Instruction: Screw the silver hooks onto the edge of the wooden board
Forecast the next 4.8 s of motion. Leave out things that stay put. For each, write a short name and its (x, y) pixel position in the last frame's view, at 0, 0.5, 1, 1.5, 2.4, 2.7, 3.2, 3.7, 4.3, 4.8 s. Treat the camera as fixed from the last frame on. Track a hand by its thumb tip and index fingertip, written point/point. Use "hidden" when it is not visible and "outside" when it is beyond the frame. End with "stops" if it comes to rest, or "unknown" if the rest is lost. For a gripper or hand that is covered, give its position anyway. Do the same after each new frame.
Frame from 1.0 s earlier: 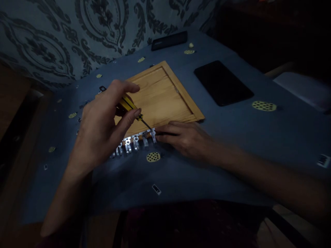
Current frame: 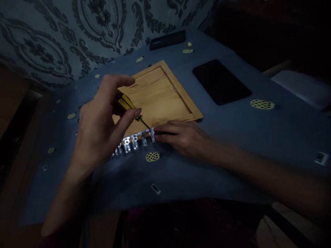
left hand: (137, 109)/(138, 85) (143, 111)/(142, 94) (136, 113)/(144, 93) (134, 113)/(145, 90) (143, 111)/(146, 92) (145, 108)/(142, 92) (139, 118)/(145, 86) (146, 111)/(145, 98) (144, 118)/(148, 93) (142, 113)/(141, 89)

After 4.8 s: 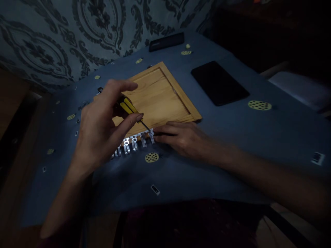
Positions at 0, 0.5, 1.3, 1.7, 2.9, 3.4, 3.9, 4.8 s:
left hand: (141, 115)/(140, 90) (139, 117)/(140, 83) (138, 114)/(137, 93) (139, 115)/(139, 95) (138, 114)/(139, 98) (141, 113)/(140, 100) (142, 116)/(144, 91) (138, 115)/(142, 96)

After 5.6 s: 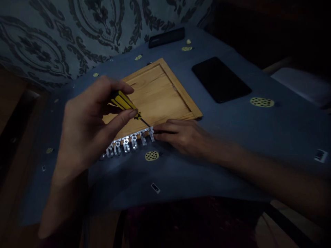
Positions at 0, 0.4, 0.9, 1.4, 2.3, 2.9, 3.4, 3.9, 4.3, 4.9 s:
left hand: (139, 111)/(139, 95) (136, 110)/(135, 96) (141, 112)/(138, 97) (143, 111)/(136, 99) (143, 114)/(139, 101) (139, 115)/(143, 99) (144, 108)/(148, 93) (138, 114)/(145, 94) (141, 114)/(146, 94) (140, 114)/(145, 96)

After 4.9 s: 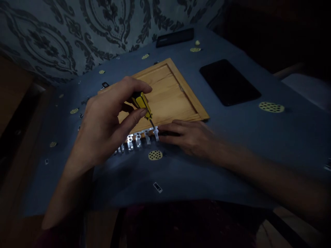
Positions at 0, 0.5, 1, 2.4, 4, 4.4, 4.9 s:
right hand: (171, 135)/(156, 139) (172, 135)/(157, 140) (171, 134)/(156, 140) (158, 143)/(157, 143) stops

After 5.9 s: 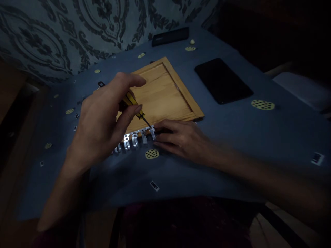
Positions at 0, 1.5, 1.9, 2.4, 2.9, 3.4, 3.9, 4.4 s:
left hand: (138, 106)/(151, 87) (142, 106)/(145, 95) (148, 112)/(151, 100) (145, 107)/(148, 97) (153, 106)/(155, 96) (146, 105)/(151, 94) (143, 104)/(147, 91) (143, 103)/(145, 92)

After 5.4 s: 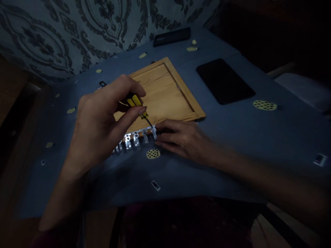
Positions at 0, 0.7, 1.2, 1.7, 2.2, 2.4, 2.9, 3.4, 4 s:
yellow and black screwdriver: (138, 105) (139, 104) (141, 105) (127, 97) (135, 100) (136, 101) stops
left hand: (150, 108)/(148, 100) (152, 106)/(159, 89) (149, 108)/(158, 91) (148, 96)/(136, 78) (145, 103)/(148, 89) (145, 104)/(150, 90) (149, 106)/(154, 93) (149, 106)/(158, 92) (145, 105)/(155, 90)

